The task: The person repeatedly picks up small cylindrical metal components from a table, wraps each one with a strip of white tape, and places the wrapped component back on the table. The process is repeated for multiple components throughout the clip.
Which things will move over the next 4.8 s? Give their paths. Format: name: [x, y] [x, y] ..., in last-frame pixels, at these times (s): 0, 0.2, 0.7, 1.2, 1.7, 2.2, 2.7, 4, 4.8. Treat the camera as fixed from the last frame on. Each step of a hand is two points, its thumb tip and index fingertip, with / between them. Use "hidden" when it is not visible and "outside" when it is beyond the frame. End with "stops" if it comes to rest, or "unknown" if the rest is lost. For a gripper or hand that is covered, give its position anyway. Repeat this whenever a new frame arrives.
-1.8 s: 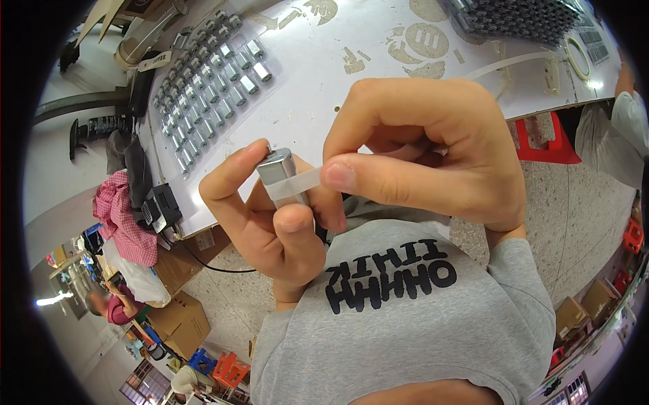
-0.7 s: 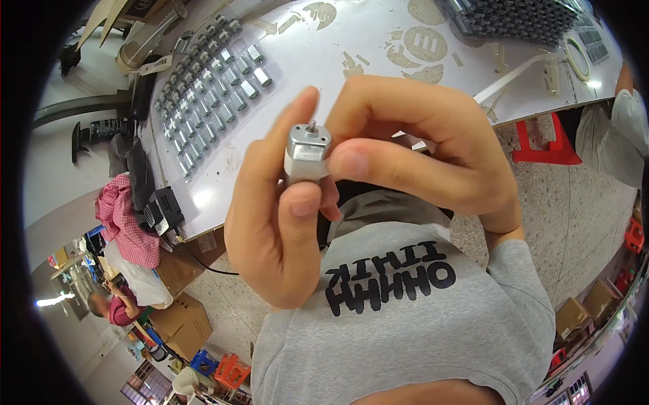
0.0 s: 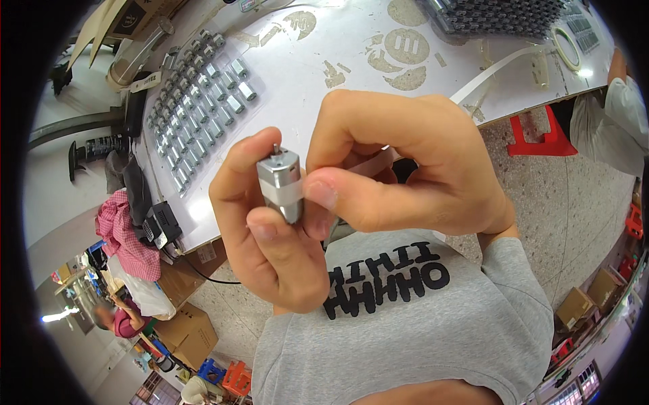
small silver motor: [281, 185] [283, 189] [308, 176] [326, 172] [338, 131] [353, 158] [304, 117] [213, 67] hidden
white tape strip: [296, 190] [292, 193] [332, 186] [337, 184] [353, 151] [467, 79] [459, 87] [487, 109] [480, 92]
left hand: [235, 220]/[245, 127] [239, 220]/[259, 131] [304, 216]/[281, 109] [306, 215]/[277, 120] [340, 155]/[323, 119] [357, 174]/[362, 158] [293, 114]/[327, 125] [209, 68]/[210, 62] [214, 57]/[209, 54]
right hand: [321, 183]/[336, 187] [311, 194]/[340, 179] [354, 184]/[360, 192] [370, 184]/[389, 185] [375, 153]/[386, 150] [379, 170]/[383, 173] [390, 167]/[393, 169] [425, 206]/[416, 160] [435, 213]/[449, 183]

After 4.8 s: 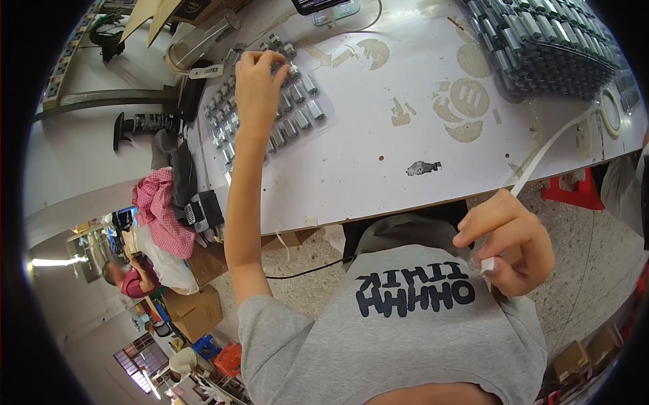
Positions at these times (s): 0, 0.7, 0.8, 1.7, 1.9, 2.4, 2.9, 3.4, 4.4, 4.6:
small silver motor: hidden [278, 83] [273, 87] [472, 228] [471, 246] [423, 274] [420, 266] [415, 246] [428, 249] [425, 258]
white tape strip: [524, 178] [527, 209] [534, 211] [592, 347] [510, 308] [427, 290] [426, 273] [418, 249] [441, 266] [435, 267]
left hand: [286, 65]/[281, 60] [282, 85]/[278, 72] [276, 92]/[272, 81] [474, 248]/[486, 217] [470, 269]/[488, 227] [433, 290]/[434, 252] [432, 278]/[433, 248] [436, 265]/[419, 217] [444, 269]/[416, 229] [436, 295]/[400, 215]
right hand: [465, 265]/[481, 248] [460, 269]/[463, 261] [466, 274]/[471, 272] unknown

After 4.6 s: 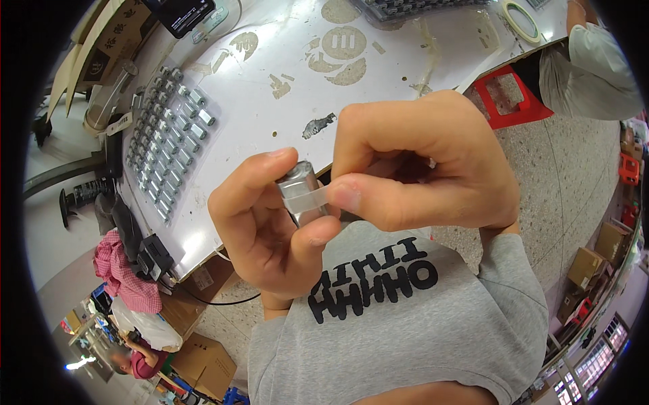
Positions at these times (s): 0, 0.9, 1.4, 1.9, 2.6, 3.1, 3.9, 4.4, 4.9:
small silver motor: [303, 194] [330, 155] [293, 184] [348, 139] [322, 160] [334, 132] [337, 149] [327, 127] [331, 121]
white tape strip: [315, 198] [507, 79] [514, 74] [480, 61] [342, 163] [457, 58] [393, 131] [376, 125] [450, 52]
left hand: [337, 235]/[250, 156] [327, 180]/[308, 118] [312, 204]/[271, 141] [356, 163]/[329, 96] [307, 196]/[304, 100] [348, 152]/[306, 82] [311, 174]/[327, 111] [331, 139]/[328, 124] [329, 135]/[346, 118]
right hand: [350, 196]/[364, 196] [339, 187]/[349, 158] [353, 191]/[359, 179] [355, 155]/[364, 138] [357, 171]/[376, 153] [347, 141]/[360, 129] [366, 152]/[372, 145] [364, 140]/[364, 131] [357, 148]/[353, 140]

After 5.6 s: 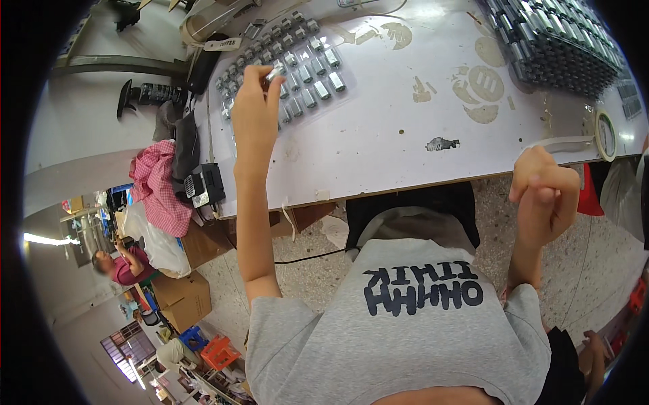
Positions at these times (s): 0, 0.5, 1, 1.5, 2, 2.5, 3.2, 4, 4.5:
small silver motor: [275, 73] [301, 52] hidden hidden hidden hidden hidden hidden hidden
small silver motor: hidden hidden hidden [237, 125] [226, 129] [346, 141] [473, 219] [450, 201] [449, 224]
white tape strip: [553, 142] [554, 143] [550, 160] [521, 191] [546, 188] [586, 232] [586, 241] [582, 212] [455, 237]
left hand: [280, 80]/[271, 71] [305, 56]/[298, 50] [246, 85]/[244, 76] [237, 134]/[227, 123] [232, 128]/[226, 120] [341, 150]/[352, 129] [471, 234]/[491, 193] [456, 239]/[454, 160] [465, 254]/[457, 186]
right hand: [543, 193]/[535, 178] [519, 226]/[518, 206] [494, 205]/[492, 190] [463, 269]/[467, 250] [445, 243]/[446, 234] [501, 330]/[512, 318] [498, 294]/[500, 279] [477, 228]/[472, 227] [462, 247]/[480, 244]

